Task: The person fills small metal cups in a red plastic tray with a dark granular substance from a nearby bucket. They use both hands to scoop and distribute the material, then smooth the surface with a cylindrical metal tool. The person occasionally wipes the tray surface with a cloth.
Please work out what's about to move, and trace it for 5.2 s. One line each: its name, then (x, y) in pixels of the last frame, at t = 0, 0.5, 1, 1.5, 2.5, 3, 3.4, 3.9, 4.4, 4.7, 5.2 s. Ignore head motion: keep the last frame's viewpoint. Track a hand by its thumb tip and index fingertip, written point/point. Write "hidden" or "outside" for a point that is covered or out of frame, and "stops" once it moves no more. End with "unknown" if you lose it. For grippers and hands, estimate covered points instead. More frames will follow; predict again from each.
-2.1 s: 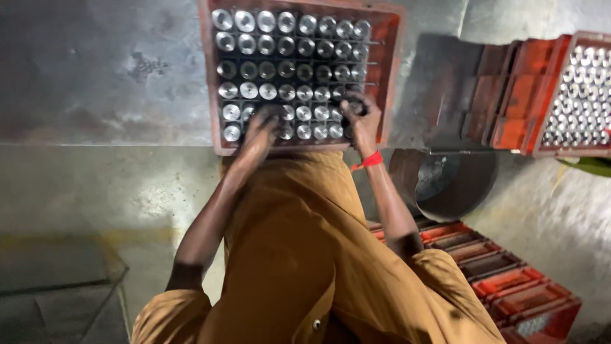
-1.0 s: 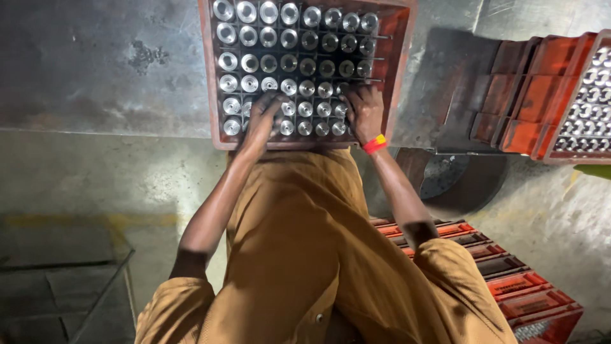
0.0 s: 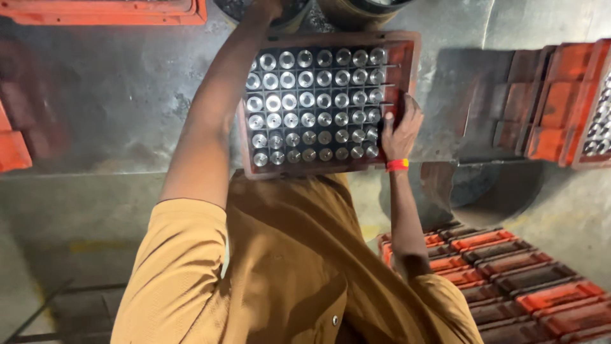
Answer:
handful of small dark discs: hidden hidden hidden hidden outside (326, 133) (352, 131) (333, 131) (331, 137) (330, 136) (327, 134)
right hand: (388, 111)/(406, 94) (386, 123)/(401, 101) (378, 121)/(389, 101) (374, 128)/(386, 107) (379, 119)/(390, 101) (363, 124)/(354, 117) (375, 125)/(361, 104) (359, 112)/(341, 114) (322, 140)/(325, 132) (325, 135)/(325, 129) (334, 137)/(331, 127)

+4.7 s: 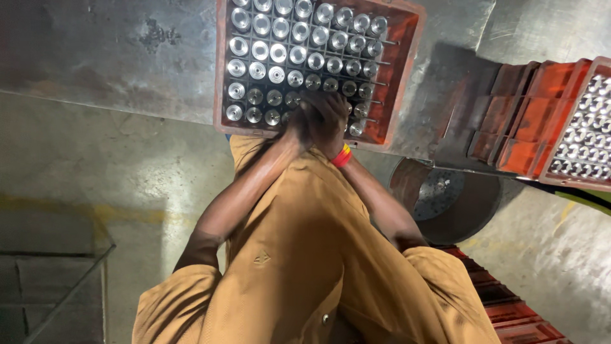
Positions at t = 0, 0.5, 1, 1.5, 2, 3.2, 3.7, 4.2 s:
handful of small dark discs: (310, 113) (307, 111) (292, 107) (304, 111) (280, 107) (284, 105) (254, 103) (256, 104)
left hand: (313, 86)/(325, 91) (303, 92)/(308, 88) (289, 92)/(301, 96) (305, 103)/(307, 96) (282, 95)/(288, 94) (289, 102)/(288, 91) (246, 85)/(260, 94) (249, 88)/(263, 86)
right hand: (306, 105)/(306, 97) (315, 111)/(313, 99) (338, 95)/(336, 82) (316, 105)/(317, 97) (322, 84)/(315, 72) (292, 112)/(292, 100) (286, 72)/(281, 63) (277, 70)/(273, 61)

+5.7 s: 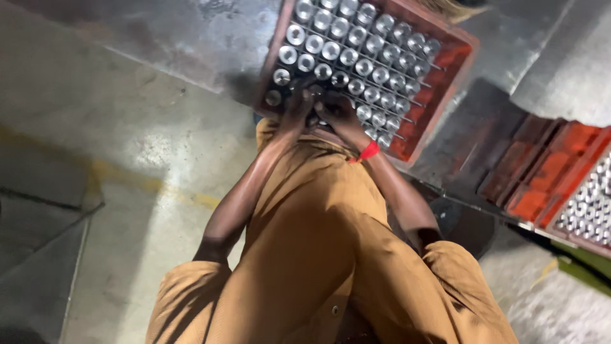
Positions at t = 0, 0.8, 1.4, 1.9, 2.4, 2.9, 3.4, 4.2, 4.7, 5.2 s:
handful of small dark discs: (307, 103) (329, 124) (337, 131) (341, 131) (331, 123) (330, 84) hidden hidden hidden hidden
left hand: (306, 91)/(307, 80) (336, 112)/(344, 119) (341, 116)/(345, 121) (355, 123)/(356, 129) (341, 111)/(340, 120) (344, 79)/(344, 74) (358, 1)/outside (358, 0)/outside outside unknown
right hand: (318, 99)/(317, 100) (387, 138)/(390, 121) (382, 153)/(386, 148) (371, 151)/(382, 140) (371, 133)/(372, 125) (405, 133)/(419, 122) (413, 129)/(436, 121) (415, 126)/(434, 118) (415, 122)/(433, 116) (421, 118)/(440, 109)

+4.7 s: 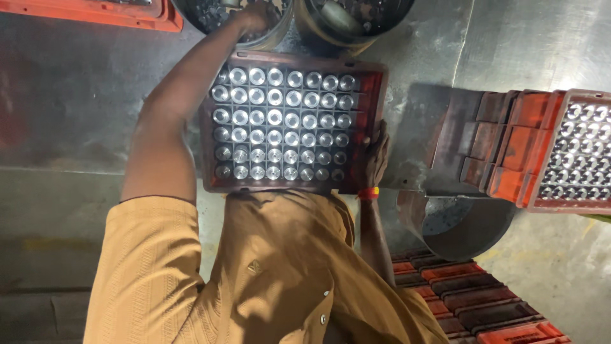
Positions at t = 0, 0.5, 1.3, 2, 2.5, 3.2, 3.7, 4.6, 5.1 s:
handful of small dark discs: hidden hidden (301, 165) (292, 162) (302, 165) (296, 161) (300, 165) (288, 173) (287, 176)
right hand: (367, 135)/(384, 121) (373, 127)/(389, 113) (328, 158)/(328, 147) (318, 152)/(316, 142) (323, 157)/(321, 153) (314, 170)/(317, 160) (326, 155)/(326, 148) (327, 169)/(341, 162) (303, 166)/(302, 157)

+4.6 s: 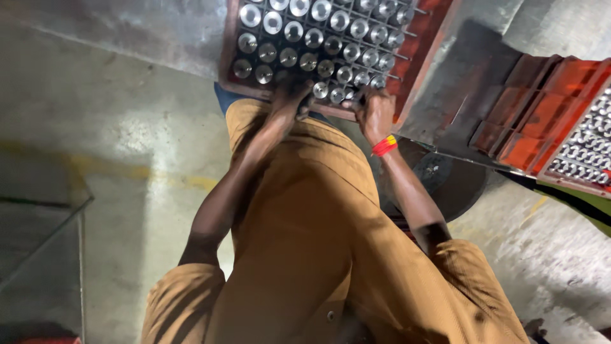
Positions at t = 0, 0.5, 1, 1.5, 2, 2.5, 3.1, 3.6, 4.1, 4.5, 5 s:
handful of small dark discs: (302, 98) (301, 101) (277, 85) (280, 91) (289, 76) (269, 81) (282, 92) (262, 91) (272, 84) (255, 80) (263, 82)
left hand: (311, 83)/(311, 88) (305, 88)/(308, 84) (287, 70)/(294, 75) (286, 73)/(295, 78) (299, 65)/(304, 66) (265, 63)/(282, 64) (292, 77)/(293, 55) (266, 72)/(272, 77) (280, 73)/(285, 70) (258, 62)/(266, 61) (269, 69)/(272, 67)
right hand: (344, 103)/(362, 99) (322, 92)/(322, 82) (324, 82)/(327, 64) (332, 101)/(337, 94) (319, 95)/(326, 82) (316, 74)/(319, 64) (305, 85)/(299, 78) (305, 90)/(312, 86) (296, 81)/(298, 69) (298, 66)/(304, 57) (301, 79)/(301, 67)

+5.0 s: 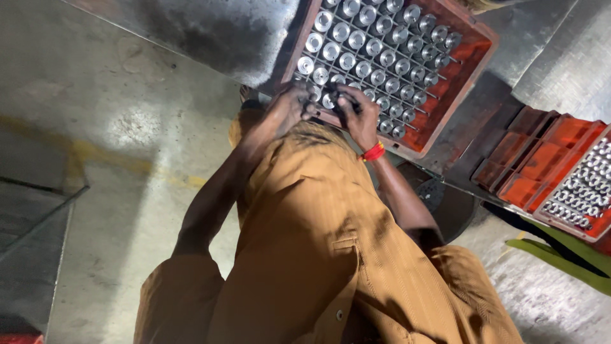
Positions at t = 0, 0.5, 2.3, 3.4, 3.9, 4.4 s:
handful of small dark discs: hidden hidden hidden outside outside (320, 94)
right hand: (336, 102)/(338, 91) (331, 110)/(334, 99) (390, 117)/(393, 102) (382, 118)/(389, 102) (386, 110)/(391, 99) (338, 81)/(336, 76)

